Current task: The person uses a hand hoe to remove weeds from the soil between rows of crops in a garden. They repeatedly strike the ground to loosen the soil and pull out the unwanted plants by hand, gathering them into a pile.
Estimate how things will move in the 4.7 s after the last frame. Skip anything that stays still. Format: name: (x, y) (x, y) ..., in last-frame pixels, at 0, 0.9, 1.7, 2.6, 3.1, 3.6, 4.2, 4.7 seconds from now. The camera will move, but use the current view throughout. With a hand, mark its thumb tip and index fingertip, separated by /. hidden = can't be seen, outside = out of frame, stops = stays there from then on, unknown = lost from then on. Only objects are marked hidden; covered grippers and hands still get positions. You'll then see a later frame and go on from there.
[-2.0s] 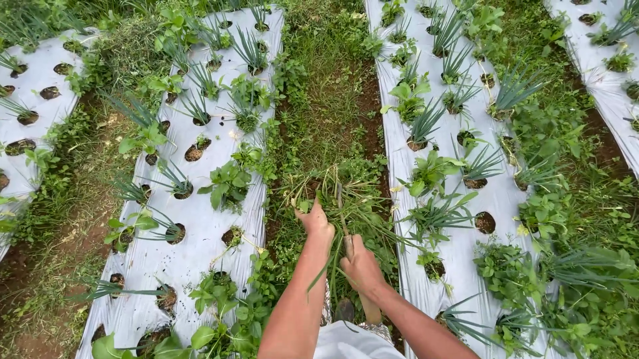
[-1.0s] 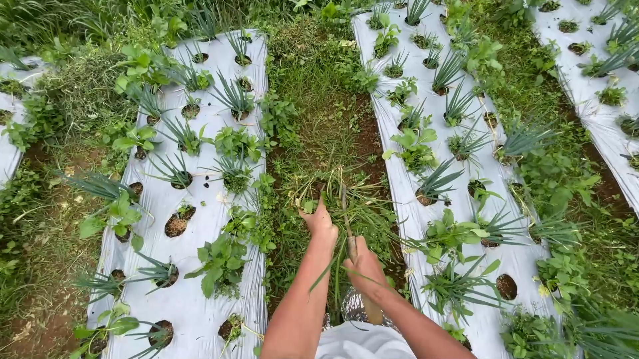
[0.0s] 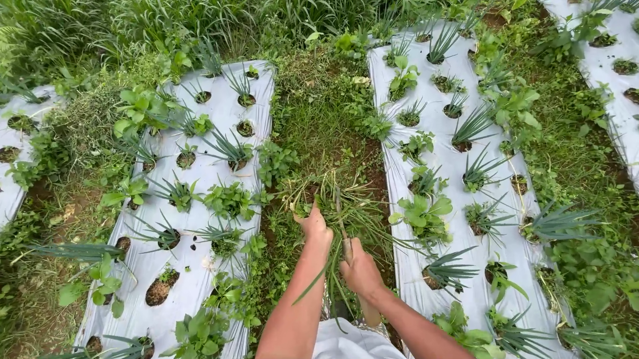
hand hoe with wooden handle: (347, 244) (326, 123) (335, 32) (328, 5) outside outside outside outside
bunch of pulled weeds: (336, 205) (319, 101) (331, 31) (326, 3) outside outside outside hidden
left hand: (319, 201)/(293, 215) (309, 95)/(305, 116) (320, 30)/(314, 58) (317, 2)/(313, 24) outside outside outside outside
right hand: (346, 263)/(348, 257) (325, 134)/(324, 129) (329, 37)/(335, 36) (324, 10)/(327, 9) outside outside outside outside

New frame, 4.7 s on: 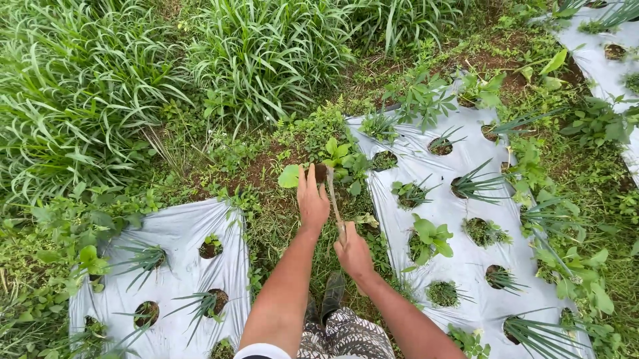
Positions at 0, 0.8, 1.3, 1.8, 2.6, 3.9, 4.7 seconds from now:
hand hoe with wooden handle: (341, 227) (339, 246) (322, 303) outside outside outside outside
left hand: (321, 186)/(311, 164) (324, 221)/(314, 204) (299, 276)/(282, 252) outside/(248, 333) outside outside outside
right hand: (338, 243)/(340, 234) (337, 262)/(339, 254) (320, 323)/(321, 313) outside outside outside outside

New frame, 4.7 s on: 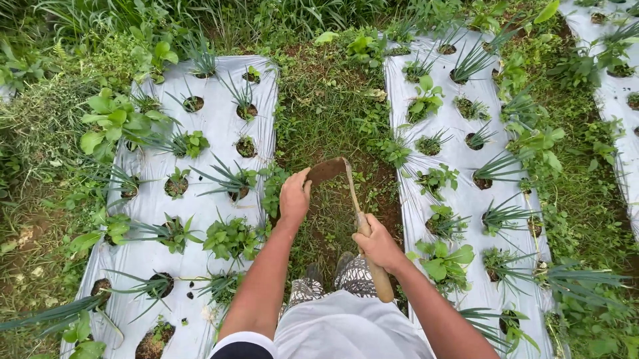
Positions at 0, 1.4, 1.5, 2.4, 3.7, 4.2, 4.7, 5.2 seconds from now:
hand hoe with wooden handle: (360, 217) (409, 330) (410, 338) outside outside outside outside outside
left hand: (309, 181)/(309, 168) (381, 271)/(375, 260) (375, 275)/(376, 265) outside/(338, 349) outside outside outside outside
right hand: (356, 236)/(354, 227) outside/(410, 341) outside/(408, 350) outside outside outside outside outside

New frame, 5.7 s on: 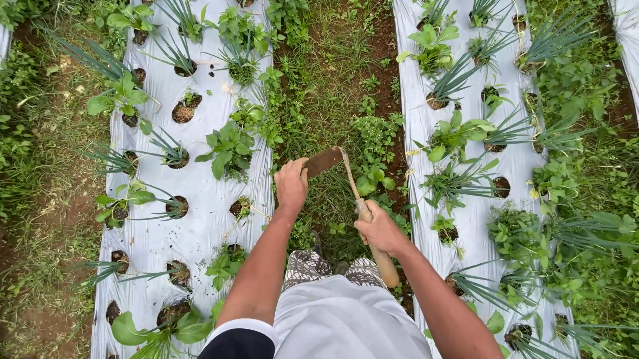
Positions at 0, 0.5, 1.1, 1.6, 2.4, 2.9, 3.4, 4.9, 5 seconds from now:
hand hoe with wooden handle: (360, 203) (393, 243) (395, 280) (372, 332) outside outside outside stops
left hand: (306, 170)/(307, 160) (336, 204)/(335, 195) (340, 243)/(337, 229) (320, 293)/(314, 278) outside/(331, 349) outside outside outside outside
right hand: (358, 226)/(355, 214) (395, 267)/(389, 253) (398, 309)/(392, 295) outside/(366, 352) outside outside outside outside outside

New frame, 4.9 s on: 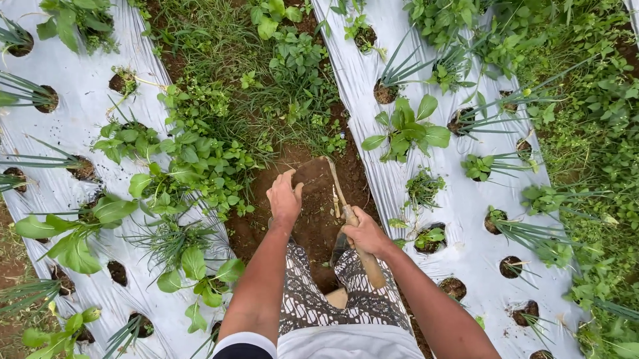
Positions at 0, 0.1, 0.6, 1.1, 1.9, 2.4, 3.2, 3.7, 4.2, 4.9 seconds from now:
hand hoe with wooden handle: (347, 210) (351, 209) (332, 190) (321, 173) (302, 167) (310, 166) (282, 164) (270, 170) (267, 179) (271, 174)
left hand: (301, 185)/(295, 172) (302, 186)/(298, 174) (292, 171)/(290, 159) (291, 167)/(287, 157) (281, 166)/(279, 159) (283, 166)/(281, 159) (253, 172)/(250, 169) (252, 177)/(250, 174) (247, 183)/(249, 179) (243, 178)/(242, 174)
right hand: (345, 230)/(342, 221) (349, 230)/(346, 220) (327, 203)/(325, 198) (320, 180)/(319, 174) (301, 175)/(303, 167) (305, 172)/(310, 166) (279, 167)/(283, 161) (268, 173)/(272, 167) (265, 184)/(269, 177) (269, 177)/(273, 171)

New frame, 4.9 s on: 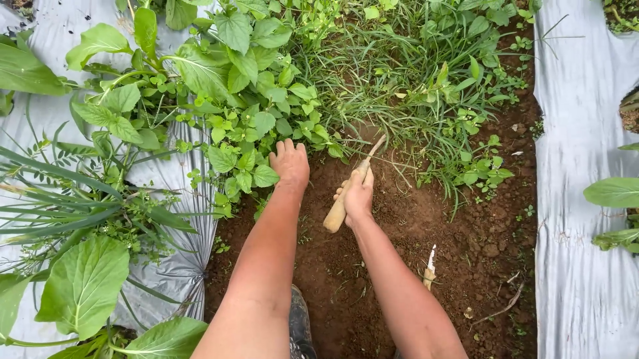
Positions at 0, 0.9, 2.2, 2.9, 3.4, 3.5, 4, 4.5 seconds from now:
hand hoe with wooden handle: (362, 168) (346, 164) (337, 159) (332, 161) (327, 165) (332, 161) (330, 163) (359, 158)
left hand: (300, 157)/(299, 152) (293, 169)/(293, 175) stops
right hand: (359, 169)/(364, 167) (344, 164)/(348, 161) (331, 165)/(340, 158) (327, 164)/(333, 156) (322, 166)/(331, 160) (330, 162)/(333, 159) (325, 167)/(334, 161) (358, 153)/(360, 154)

